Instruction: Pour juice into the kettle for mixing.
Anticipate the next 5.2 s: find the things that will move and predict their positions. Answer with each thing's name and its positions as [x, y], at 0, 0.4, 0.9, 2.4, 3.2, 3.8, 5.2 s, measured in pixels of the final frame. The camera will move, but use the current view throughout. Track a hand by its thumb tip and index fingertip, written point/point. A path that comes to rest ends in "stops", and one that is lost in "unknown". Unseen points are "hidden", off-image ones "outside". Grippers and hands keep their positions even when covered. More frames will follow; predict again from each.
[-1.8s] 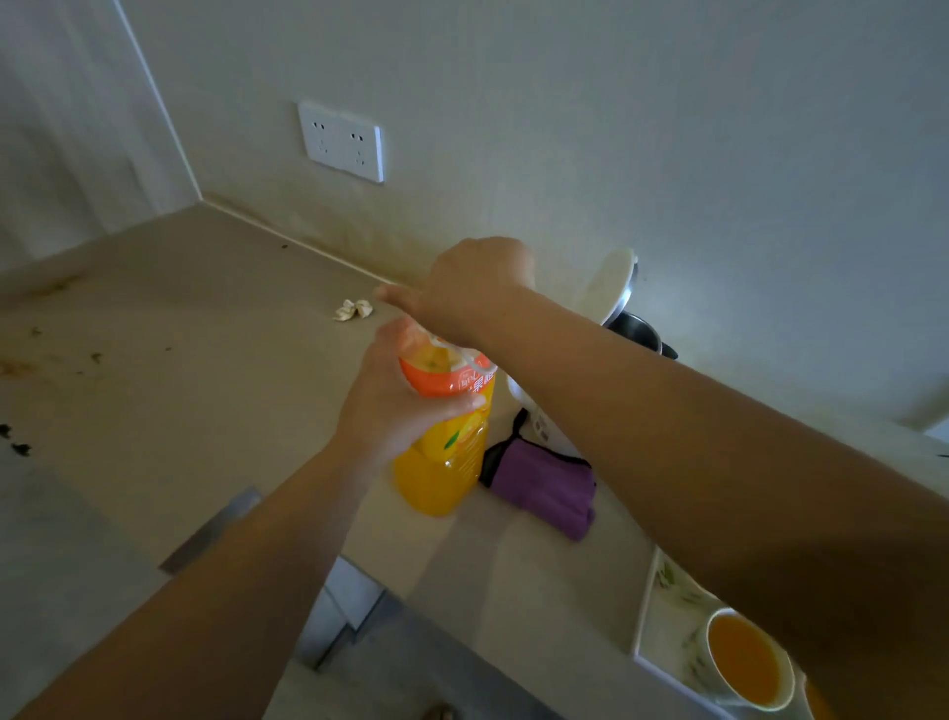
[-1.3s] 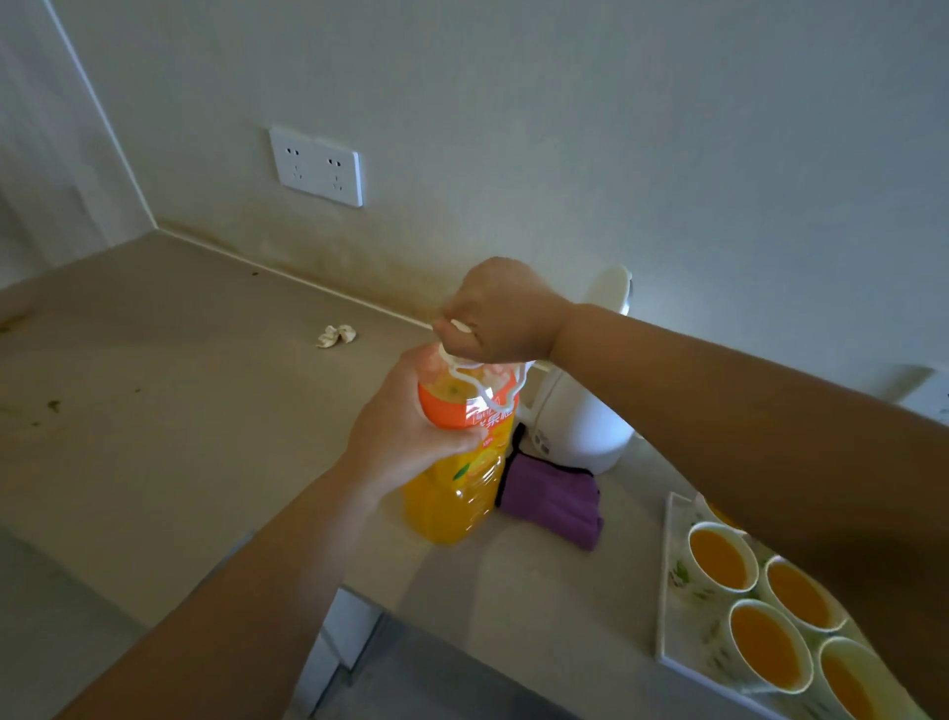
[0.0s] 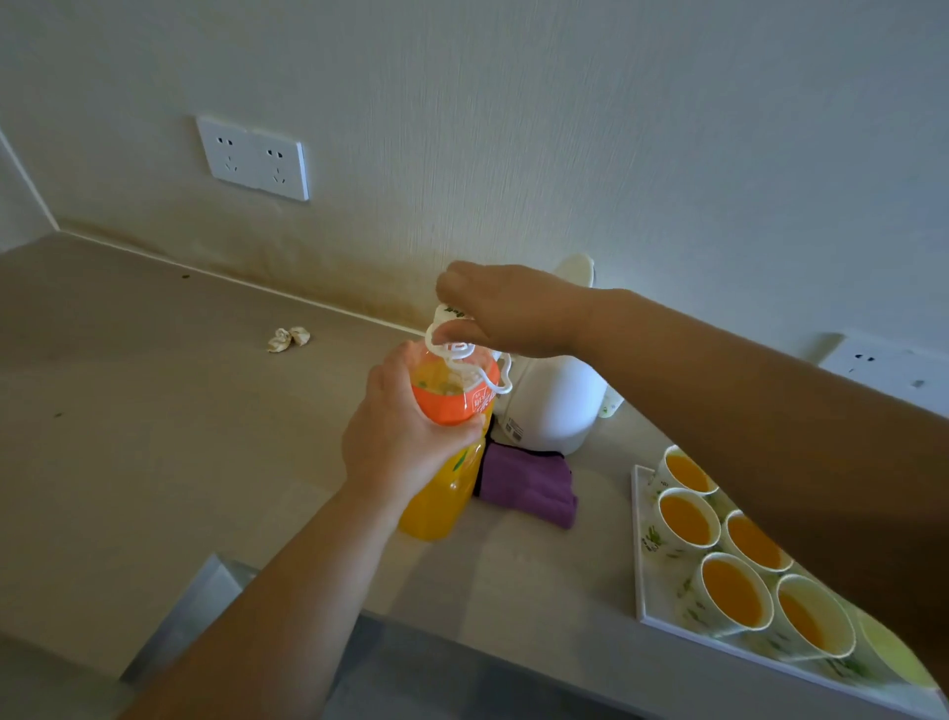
large orange juice bottle: [448, 430] [447, 430] [448, 430] [446, 426] [442, 423] [448, 425] [725, 367]
small pale bottle cap: [451, 315] [446, 311] [447, 318] [543, 387] [519, 536] stops
left hand: [484, 418]/[419, 346] [482, 419]/[421, 349] [482, 419]/[417, 345] [494, 438]/[400, 369] [457, 437]/[374, 367] [447, 393]/[412, 339] [751, 301]/[663, 292]
right hand: [430, 327]/[448, 305] [409, 304]/[487, 319] [447, 330]/[432, 307] [519, 400]/[531, 381] [510, 536]/[518, 498] [403, 490]/[482, 372] [697, 429]/[749, 296]

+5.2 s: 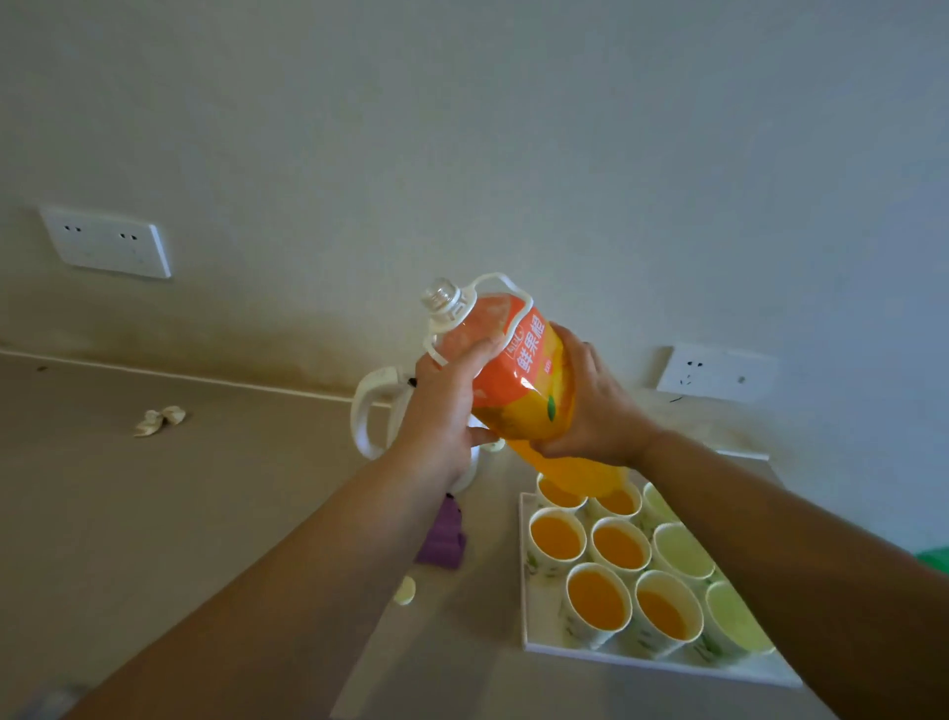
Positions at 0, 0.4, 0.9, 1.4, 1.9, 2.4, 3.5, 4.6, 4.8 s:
large orange juice bottle: [529, 389] [603, 392] [582, 388] [569, 387] stops
left hand: [510, 332]/[472, 330] [570, 341]/[551, 352] [537, 347]/[521, 360] [519, 354]/[514, 365] [513, 361]/[511, 375] [510, 366]/[513, 381] [501, 369]/[511, 388] stops
right hand: [522, 448]/[550, 325] [602, 438]/[592, 330] [584, 427]/[567, 334] [577, 422]/[554, 334] [578, 428]/[549, 339] stops

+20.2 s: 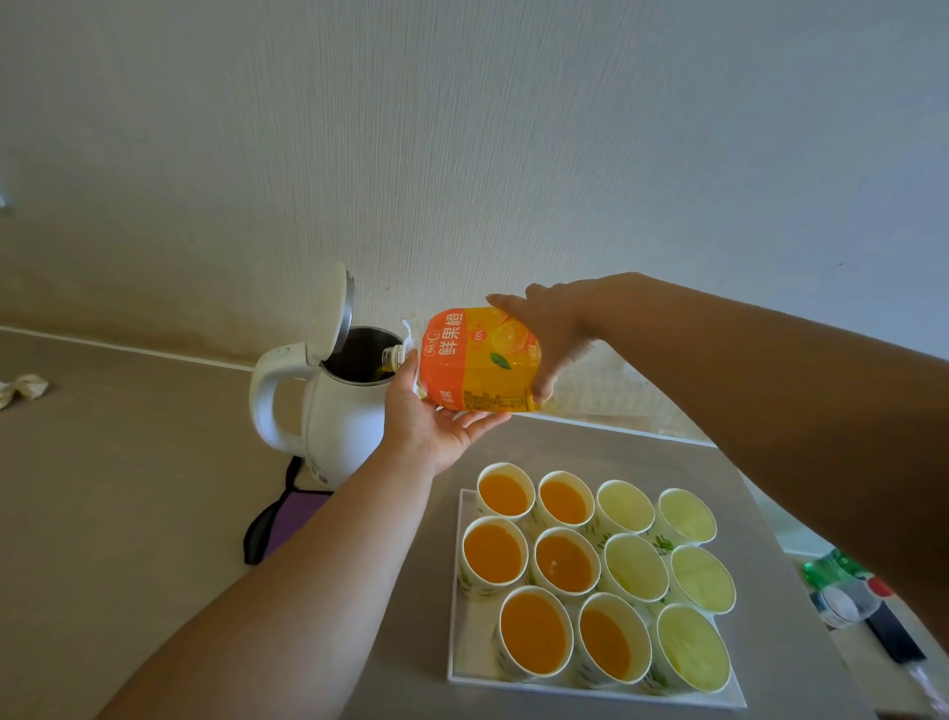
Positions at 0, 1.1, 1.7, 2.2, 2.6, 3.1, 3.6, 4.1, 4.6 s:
large orange juice bottle: [513, 359] [520, 363] [401, 418] [124, 654] [82, 632] [235, 583] [264, 583] stops
small pale bottle cap: hidden hidden [309, 618] [309, 618] [311, 609] [395, 489] [333, 424] [251, 432] hidden
left hand: [425, 349]/[467, 365] [434, 316]/[450, 339] [382, 361]/[333, 345] [148, 612]/[118, 472] [82, 652]/[68, 494] [246, 615]/[220, 464] [265, 622]/[278, 471] stops
right hand: [532, 402]/[488, 294] [529, 415]/[516, 286] [412, 472]/[406, 311] [344, 613]/[336, 542] [287, 639]/[313, 575] [383, 513]/[381, 462] [330, 449]/[317, 394] [252, 444]/[203, 406] [147, 413]/[289, 400]

